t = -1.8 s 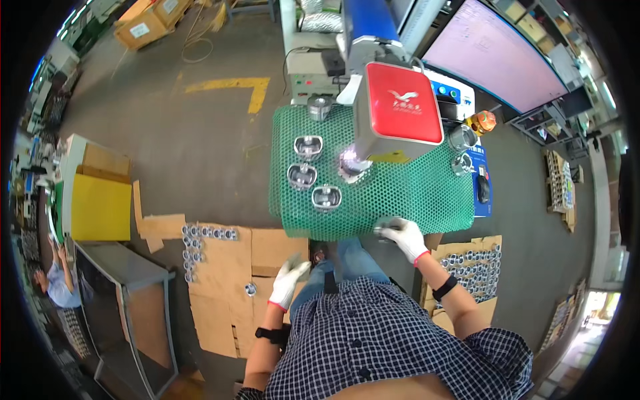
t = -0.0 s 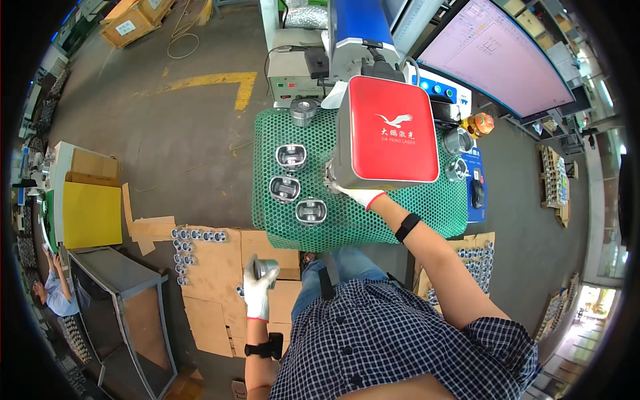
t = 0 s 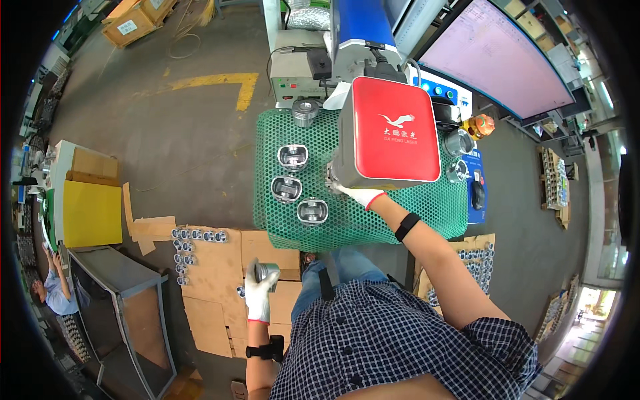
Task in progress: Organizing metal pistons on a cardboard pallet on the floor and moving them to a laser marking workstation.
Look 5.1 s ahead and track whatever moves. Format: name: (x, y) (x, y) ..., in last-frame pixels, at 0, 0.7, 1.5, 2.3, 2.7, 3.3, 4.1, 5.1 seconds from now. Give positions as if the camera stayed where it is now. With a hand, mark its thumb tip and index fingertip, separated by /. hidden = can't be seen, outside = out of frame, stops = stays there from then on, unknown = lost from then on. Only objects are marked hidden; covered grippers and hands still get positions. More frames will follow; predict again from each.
metal piston: (267, 273) (287, 268) (334, 277) (348, 215) stops
metal piston: (334, 172) (344, 172) (346, 177) (346, 177) (346, 177) (346, 177) hidden (264, 288)
metal piston: (457, 171) (457, 171) (457, 171) (461, 169) (445, 185) (315, 251) (404, 244) (335, 165)
left hand: (275, 273)/(257, 259) (302, 275)/(273, 242) (326, 257)/(340, 266) (298, 251)/(299, 249) (303, 253)/(302, 250) (330, 277)/(297, 240) (361, 193)/(349, 171) (280, 287)/(254, 272)
right hand: (336, 177)/(333, 160) (344, 193)/(355, 168) (343, 270)/(340, 253) (444, 170)/(453, 170) (438, 186)/(443, 189) (342, 230)/(319, 229) (406, 240)/(398, 231) (327, 174)/(331, 152)

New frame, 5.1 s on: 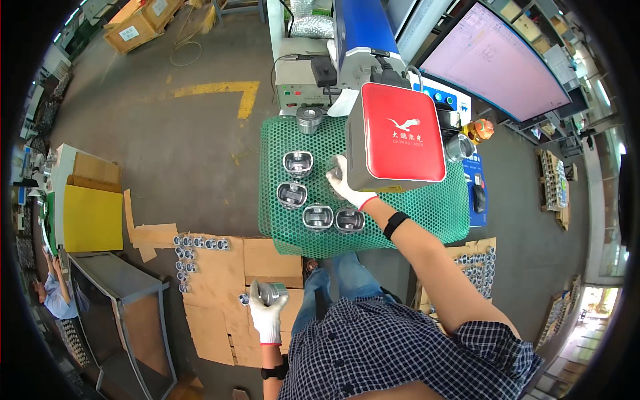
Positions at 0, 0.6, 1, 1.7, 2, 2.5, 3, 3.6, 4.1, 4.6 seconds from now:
metal piston: (268, 293) (305, 262) (345, 282) (324, 242) (319, 242) (355, 269) hidden hidden hidden hidden
metal piston: (318, 217) (318, 217) (318, 217) (318, 217) (319, 212) (349, 247) (416, 305) (379, 388) outside (420, 375)
pair of metal pistons: (295, 178) (295, 178) (295, 178) (295, 178) (295, 178) (297, 177) (289, 179) (370, 323) (430, 374) (437, 355)
left hand: (284, 293)/(257, 278) (316, 275)/(288, 240) (341, 271)/(346, 265) (307, 236)/(328, 243) (305, 240)/(319, 245) (295, 192)/(300, 178) (289, 195)/(293, 187) (358, 319)/(360, 315) (419, 370)/(424, 366) (427, 356)/(429, 353)
right hand: (330, 179)/(333, 156) (355, 241)/(359, 216) (351, 277)/(346, 262) (334, 240)/(334, 212) (326, 235)/(321, 213) (363, 262)/(358, 251) (412, 321)/(418, 310) (373, 392)/(379, 388) outside (418, 378)/(419, 376)

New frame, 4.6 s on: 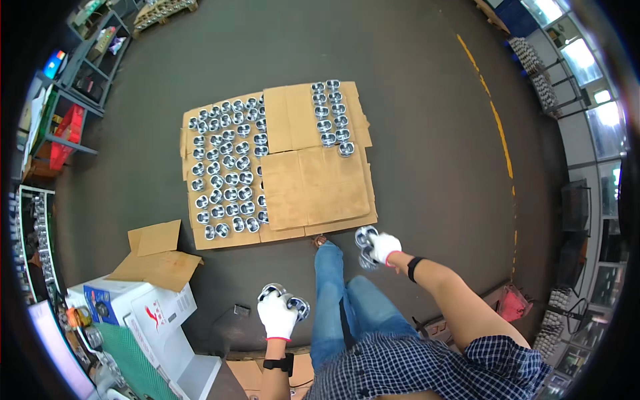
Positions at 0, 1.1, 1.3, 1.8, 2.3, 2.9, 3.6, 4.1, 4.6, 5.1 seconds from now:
metal piston: (367, 243) (352, 173) (348, 169) (351, 168) hidden hidden hidden hidden hidden hidden
pair of metal pistons: (284, 301) (330, 179) (330, 176) (334, 179) (334, 179) hidden hidden hidden hidden hidden
left hand: (292, 307)/(290, 298) (335, 186)/(334, 182) (337, 184)/(337, 178) (313, 304)/(306, 308) (397, 313)/(396, 313) (404, 309)/(403, 305) (357, 341)/(359, 336) (322, 370)/(326, 363) (310, 380)/(315, 374) (300, 370)/(307, 373)
right hand: (371, 251)/(372, 241) (351, 184)/(346, 179) (348, 184)/(343, 177) (428, 238)/(431, 231) (382, 193)/(378, 190) (312, 268)/(311, 264) (266, 292)/(263, 291) (226, 332)/(227, 330) (247, 378)/(247, 373) (256, 371)/(255, 368)

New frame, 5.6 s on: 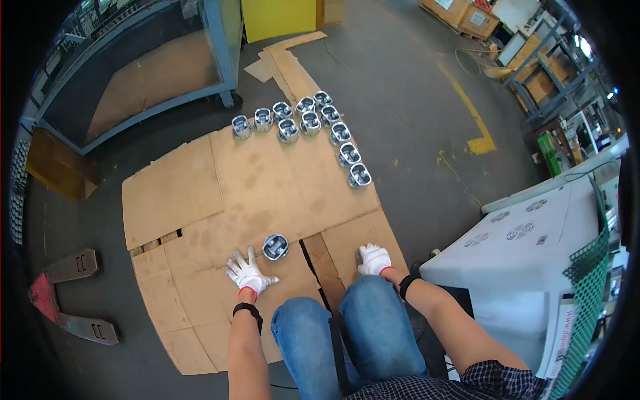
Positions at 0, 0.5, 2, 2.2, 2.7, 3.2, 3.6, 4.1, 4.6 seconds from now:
bunch of four metal pistons: (297, 117) (297, 117) (297, 117) (297, 117) (305, 117) (300, 168) (289, 201) (291, 212) (291, 212)
left hand: (277, 281)/(246, 249) (285, 280)/(254, 250) (289, 280)/(260, 254) (287, 281)/(261, 255) unknown
right hand: (361, 264)/(363, 254) (364, 258)/(367, 250) (247, 214)/(244, 202) (287, 144)/(289, 126) (302, 134)/(302, 116) (304, 174)/(302, 166) (302, 212)/(295, 204) (332, 160)/(337, 143) (322, 143)/(332, 137)

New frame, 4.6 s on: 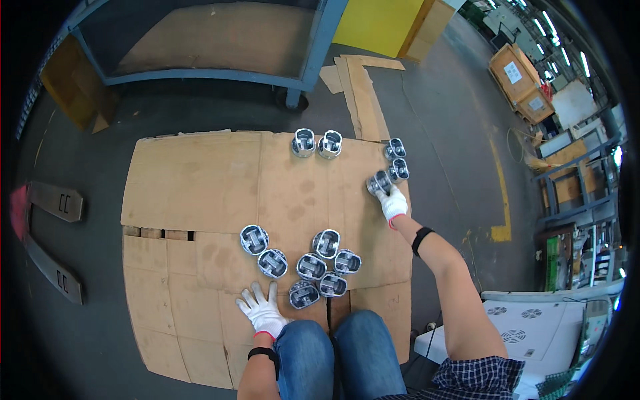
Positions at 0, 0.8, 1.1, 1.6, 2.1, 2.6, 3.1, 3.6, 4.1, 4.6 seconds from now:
bunch of three metal pistons: (390, 170) (405, 159) (389, 167) (380, 283) (386, 287) stops
bunch of metal pistons: (317, 143) (317, 143) (317, 143) (317, 143) (317, 143) (326, 138) (319, 184) (322, 188) (352, 246) (404, 330)
right hand: (377, 192)/(386, 188) (392, 169)/(410, 158) (388, 175)/(398, 165) (386, 285)/(390, 274) (389, 273)/(385, 257) (320, 162)/(328, 140) (330, 204)/(335, 191) (323, 187)/(322, 180) (361, 240)/(355, 219) (401, 326)/(402, 304)

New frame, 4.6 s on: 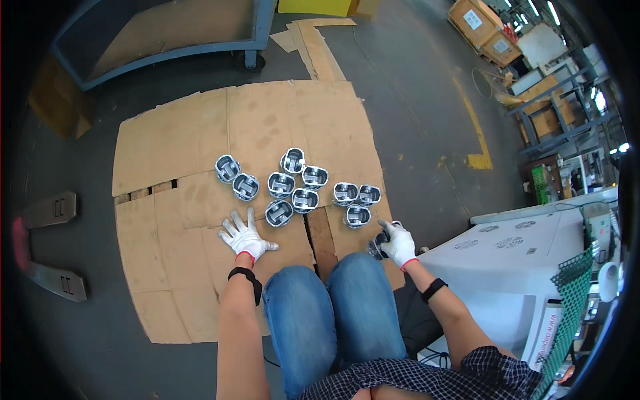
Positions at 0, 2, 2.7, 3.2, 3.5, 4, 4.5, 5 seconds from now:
bunch of metal pistons: (385, 241) (359, 232) (349, 289) outside outside outside (548, 375) (561, 374)
bunch of metal pistons: (279, 213) (289, 213) (224, 340) outside hidden (561, 360) (565, 342) (574, 343)
left hand: (277, 248)/(249, 209) (287, 221)/(294, 202) (225, 348)/(214, 329) outside outside (545, 361)/(549, 350) (550, 342)/(552, 340) (535, 372)/(542, 361)
right hand: (385, 244)/(380, 220) (355, 236)/(350, 222) (346, 298)/(348, 277) outside outside outside/(525, 399) (538, 375)/(541, 371) (531, 383)/(540, 376)

